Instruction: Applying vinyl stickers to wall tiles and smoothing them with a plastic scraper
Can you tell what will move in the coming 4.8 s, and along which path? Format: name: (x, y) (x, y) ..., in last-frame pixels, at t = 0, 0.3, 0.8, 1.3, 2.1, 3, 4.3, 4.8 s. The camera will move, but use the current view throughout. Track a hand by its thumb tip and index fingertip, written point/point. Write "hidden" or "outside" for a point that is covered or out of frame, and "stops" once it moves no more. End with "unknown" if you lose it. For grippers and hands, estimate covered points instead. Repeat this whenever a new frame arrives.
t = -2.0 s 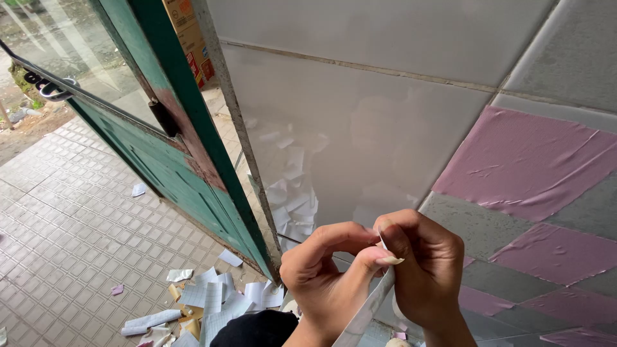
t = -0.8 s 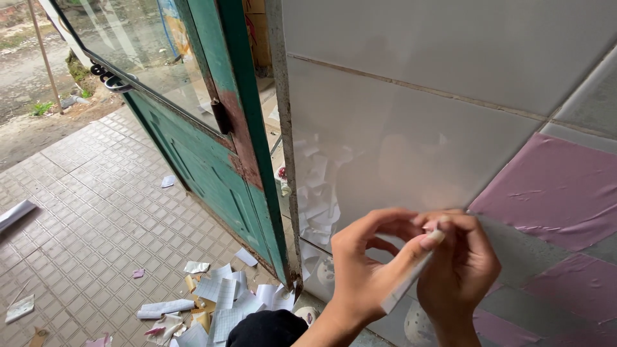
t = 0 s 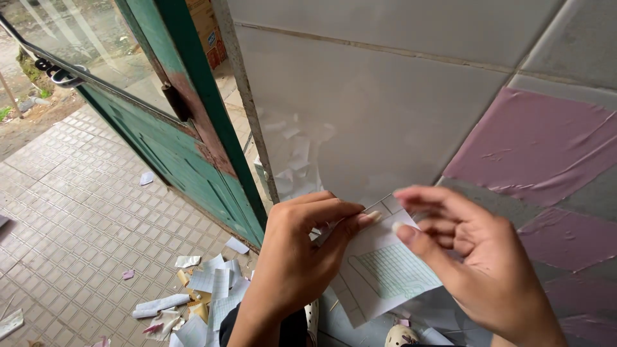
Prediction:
translucent vinyl sticker: (381, 262) (384, 267) (399, 252) (404, 255) (408, 262) (410, 265) stops
white backing paper with green grid: (381, 265) (384, 270) (398, 257) (404, 261) (408, 268) (410, 270) stops
left hand: (374, 219)/(369, 226) (374, 221)/(372, 226) (392, 204)/(405, 202) (389, 210)/(414, 206) (391, 216)/(417, 214) (399, 218)/(419, 215) stops
right hand: (401, 235)/(397, 200) (401, 220)/(392, 232) (417, 208)/(408, 220) (422, 214)/(414, 227) (427, 220)/(419, 234) (425, 222)/(421, 242) stops

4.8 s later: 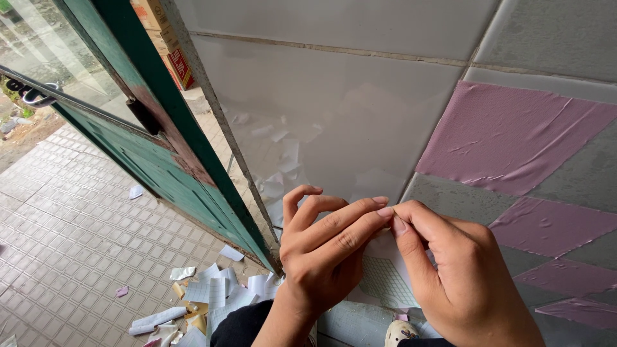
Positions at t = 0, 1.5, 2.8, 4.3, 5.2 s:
translucent vinyl sticker: (384, 270) (386, 274) (386, 275) (382, 284) (388, 266)
white backing paper with green grid: (384, 275) (386, 279) (386, 280) (382, 288) (381, 272)
left hand: (366, 217)/(390, 213) (372, 224)/(390, 219) (373, 224)/(391, 219) (363, 226)/(367, 226) (370, 222)/(369, 228)
right hand: (398, 223)/(397, 241) (400, 227)/(388, 239) (405, 229)/(396, 246) (384, 234)/(362, 235) (390, 216)/(397, 250)

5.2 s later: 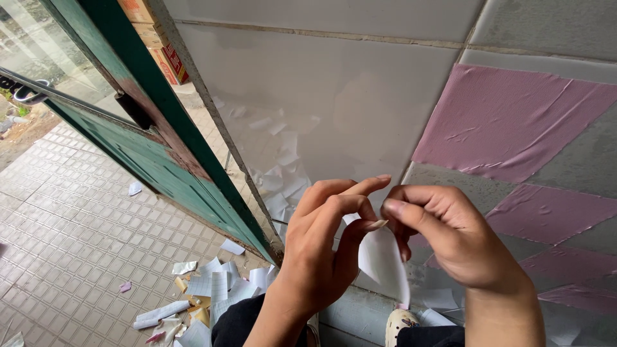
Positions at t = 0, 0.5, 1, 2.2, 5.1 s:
translucent vinyl sticker: (388, 253) (406, 215) (407, 212) (407, 247) (365, 119)
white backing paper with green grid: (381, 258) (384, 232) (355, 220) (181, 315) (161, 263)
left hand: (369, 208)/(368, 215) (333, 208)/(333, 223) (280, 209)/(289, 222) outside (385, 103)/(338, 117)
right hand: (390, 202)/(397, 237) (443, 185)/(447, 220) (464, 170)/(462, 205) (436, 186)/(435, 224) unknown

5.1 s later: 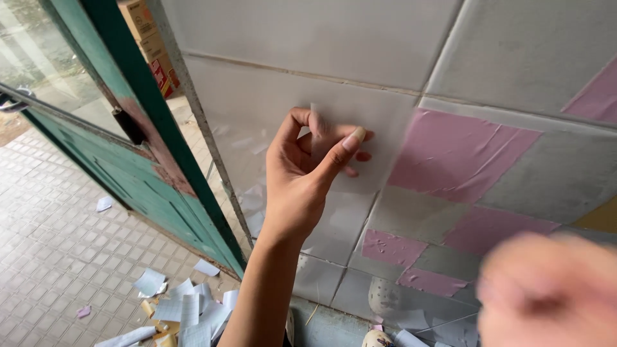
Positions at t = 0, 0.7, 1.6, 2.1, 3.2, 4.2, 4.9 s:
translucent vinyl sticker: (339, 149) (354, 157) (356, 148) (353, 147) (373, 147) (372, 144) (362, 142)
left hand: (356, 138)/(318, 146) (364, 132)/(321, 140) (357, 128)/(315, 134) (353, 127)/(312, 134) (348, 129)/(331, 136) (336, 123)/(330, 129) (324, 114)/(323, 122)

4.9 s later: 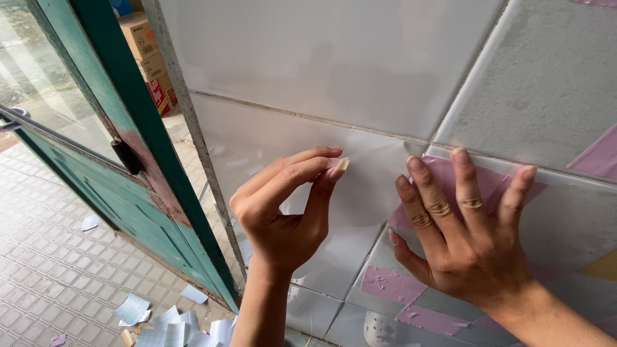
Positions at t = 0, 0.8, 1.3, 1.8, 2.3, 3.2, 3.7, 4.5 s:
translucent vinyl sticker: (371, 183) (369, 180) (369, 176) (368, 174) (368, 175) (364, 181) (364, 181) (384, 200)
left hand: (338, 160)/(337, 168) (331, 149)/(331, 156) (334, 140)/(332, 146) (334, 135)/(332, 147) (335, 132)/(311, 141) (337, 184)/(324, 193) (333, 211)/(359, 218) (348, 221)/(331, 244)
right hand: (388, 237)/(400, 178) (380, 227)/(401, 166) (378, 235)/(394, 173) (372, 224)/(389, 160) (374, 222)/(387, 157) (402, 288)/(399, 308) (349, 267)/(342, 290) (410, 243)/(378, 219)

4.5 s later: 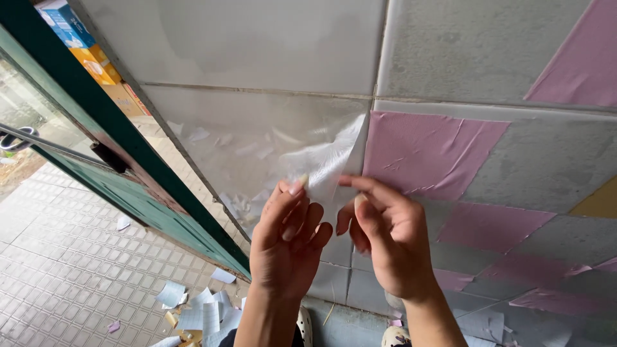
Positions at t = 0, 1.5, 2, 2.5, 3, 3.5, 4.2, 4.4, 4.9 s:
translucent vinyl sticker: (330, 162) (285, 166) (312, 158) (312, 156) (315, 153) stops
left hand: (302, 188)/(288, 211) (249, 136)/(265, 142) (273, 118)/(275, 132) (272, 114)/(278, 129) (273, 115)/(280, 127) (271, 116)/(277, 124) stops
right hand: (356, 200)/(336, 182) (343, 155)/(332, 181) (357, 133)/(340, 166) (359, 130)/(340, 164) stops

